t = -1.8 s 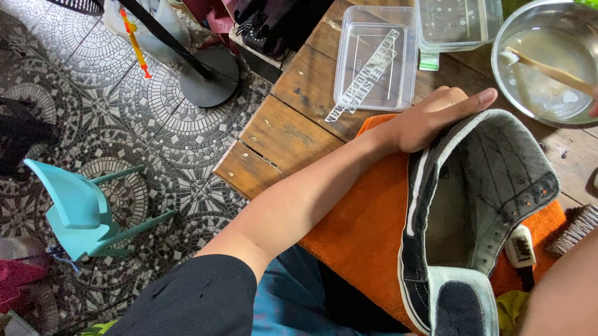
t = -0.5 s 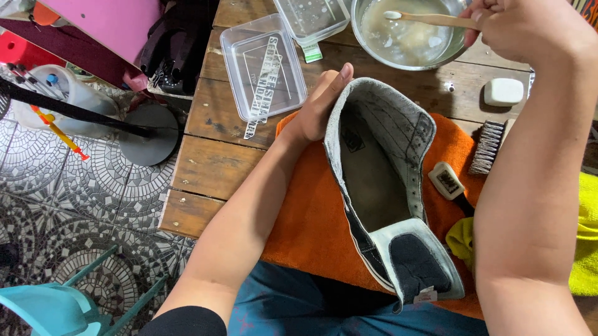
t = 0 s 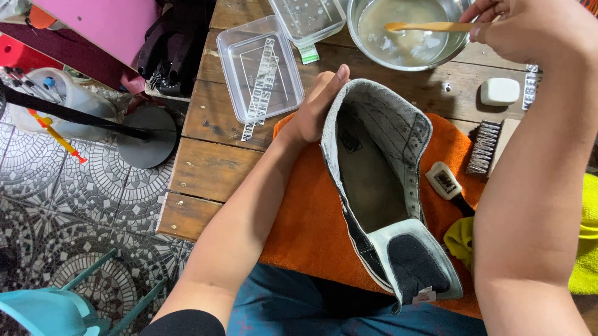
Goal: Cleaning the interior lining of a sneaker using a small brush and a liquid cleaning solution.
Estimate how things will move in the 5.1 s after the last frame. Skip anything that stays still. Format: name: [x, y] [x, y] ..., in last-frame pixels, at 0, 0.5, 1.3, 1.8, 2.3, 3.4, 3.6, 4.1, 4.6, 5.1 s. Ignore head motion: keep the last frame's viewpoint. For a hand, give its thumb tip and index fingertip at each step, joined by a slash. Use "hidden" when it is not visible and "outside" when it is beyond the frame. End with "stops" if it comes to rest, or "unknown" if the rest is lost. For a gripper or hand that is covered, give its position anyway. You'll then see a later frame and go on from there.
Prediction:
black high-top sneaker with grey lining: [383, 185] [382, 190] [385, 191] [377, 186] [368, 223] [332, 292] [331, 290] stops
bamboo toothbrush: [435, 26] [464, 48] [516, 163] [401, 209] [401, 227] [337, 261] [331, 259] [330, 267] [322, 263] [353, 254]
left hand: [346, 74]/[335, 92] [346, 74]/[330, 114] [344, 76]/[328, 111] [348, 82]/[333, 110] [306, 231]/[375, 157] [292, 305]/[273, 250] [290, 301]/[274, 253] [288, 295]/[275, 251] stops
right hand: [472, 30]/[465, 29] [517, 82]/[501, 64] [540, 211]/[540, 207] [423, 255]/[407, 222] [424, 274]/[420, 243] [373, 270]/[364, 265] [363, 264]/[361, 263] [358, 260]/[377, 292] [355, 265]/[355, 269] [387, 258]/[379, 257]

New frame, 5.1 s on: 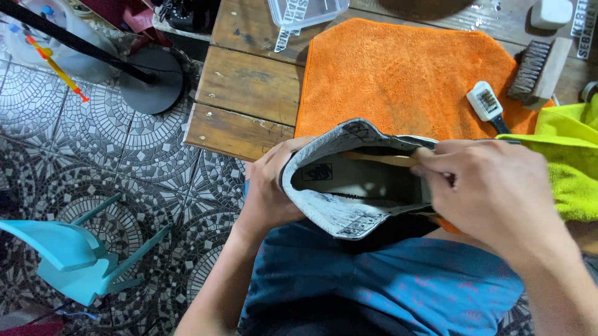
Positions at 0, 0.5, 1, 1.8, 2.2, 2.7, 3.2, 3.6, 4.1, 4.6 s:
bamboo toothbrush: [389, 160] [347, 169] [368, 168] [362, 168] [363, 161] [375, 163] [385, 161] [404, 160] [379, 163] [371, 156]
right hand: [426, 160]/[416, 163] [384, 172]/[379, 178] [404, 176]/[403, 189] [404, 173]/[406, 193] [392, 163]/[399, 182] [414, 169]/[407, 174] [419, 167]/[412, 165] [436, 167]/[429, 172] [409, 172]/[416, 177] [404, 167]/[404, 172]

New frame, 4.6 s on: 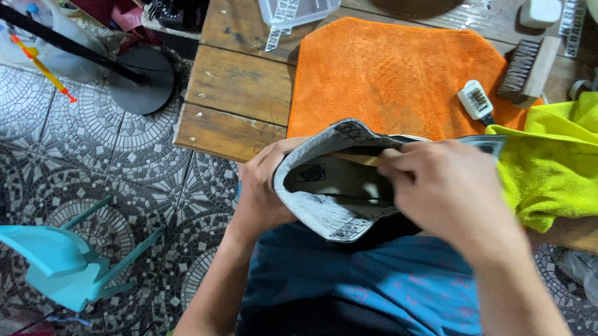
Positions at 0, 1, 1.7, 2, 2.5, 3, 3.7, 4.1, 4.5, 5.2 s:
black high-top sneaker with grey lining: [372, 180] [372, 180] [368, 182] [370, 181] [370, 182] [363, 189] [363, 181] stops
bamboo toothbrush: [364, 160] [365, 169] [345, 168] [359, 164] [366, 159] [329, 185] [335, 181] [330, 170] [328, 172] [330, 182]
left hand: [320, 189]/[313, 147] [324, 191]/[313, 145] [325, 187]/[314, 146] [324, 188]/[314, 146] [328, 191]/[315, 145] [320, 180]/[314, 147] [319, 179]/[315, 145] [318, 179]/[314, 145] [316, 174]/[315, 141] [316, 174]/[316, 144]
right hand: [398, 171]/[397, 175] [394, 178]/[393, 181] [383, 168]/[378, 187] [400, 174]/[383, 171] [409, 167]/[401, 181] [368, 194]/[362, 199] [368, 170]/[355, 180] [363, 172]/[352, 177] [357, 176]/[347, 177] [358, 182]/[347, 185]

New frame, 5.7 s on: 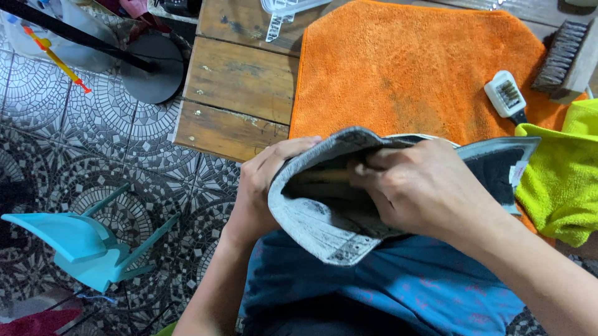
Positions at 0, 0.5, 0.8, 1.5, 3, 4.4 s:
black high-top sneaker with grey lining: [366, 192] [369, 195] [373, 194] [379, 192] [368, 191] [371, 189]
bamboo toothbrush: [332, 175] [347, 187] [368, 185] [432, 182] [345, 178] [335, 192]
right hand: [363, 180]/[353, 179] [395, 188]/[377, 197] [410, 182]/[400, 199] [471, 181]/[470, 181] [383, 181]/[367, 183] [372, 198]/[380, 214]

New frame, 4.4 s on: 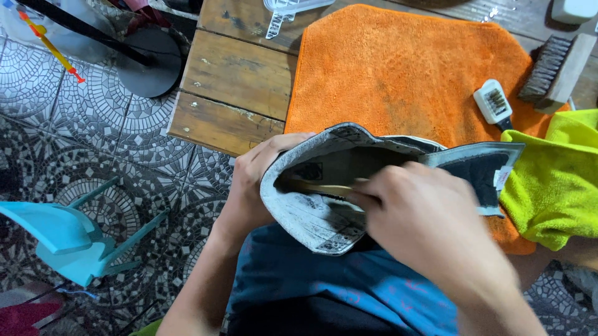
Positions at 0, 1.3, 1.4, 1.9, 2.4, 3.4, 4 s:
black high-top sneaker with grey lining: [363, 186] [358, 184] [360, 182] [355, 188] [361, 184] [377, 189] [424, 145]
bamboo toothbrush: [327, 189] [319, 185] [333, 196] [318, 180] [325, 189] [462, 168] outside
left hand: [313, 181]/[310, 145] [308, 175]/[309, 141] [312, 178]/[308, 143] [307, 174]/[310, 143] [309, 177]/[309, 143] [314, 173]/[313, 146] [355, 130]/[350, 105]
right hand: [363, 196]/[371, 212] [351, 191]/[361, 207] [360, 201]/[374, 216] [346, 186]/[358, 194] [345, 191]/[352, 197] [487, 192]/[486, 172] outside

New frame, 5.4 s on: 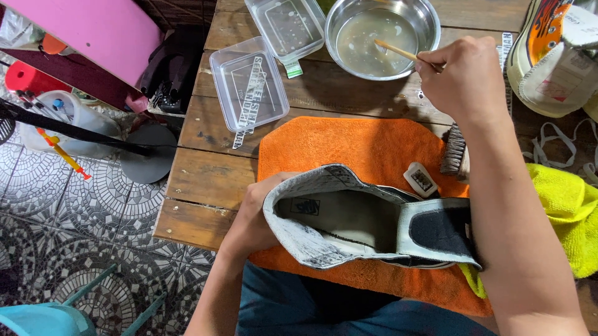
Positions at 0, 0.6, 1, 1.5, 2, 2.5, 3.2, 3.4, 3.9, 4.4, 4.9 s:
bamboo toothbrush: [408, 55] [427, 48] [432, 54] [428, 46] [424, 48] [428, 45] [419, 50] [420, 50] [454, 54] [463, 40] [463, 37]
left hand: [303, 210]/[307, 183] [303, 208]/[307, 183] [305, 208]/[306, 181] [304, 212]/[305, 180] [315, 221]/[314, 180] [312, 222]/[311, 178] [303, 222]/[303, 188] [303, 221]/[303, 191] [305, 217]/[301, 199] [310, 216]/[306, 183] [300, 219]/[304, 187]
right hand: [423, 62]/[419, 55] [440, 57]/[438, 48] [445, 59]/[444, 48] [452, 53]/[445, 49] [443, 56]/[438, 47] [454, 52]/[445, 45] [446, 57]/[433, 50] [443, 56]/[436, 46] [485, 55]/[470, 41] [487, 40]/[481, 33] [495, 44]/[482, 41]

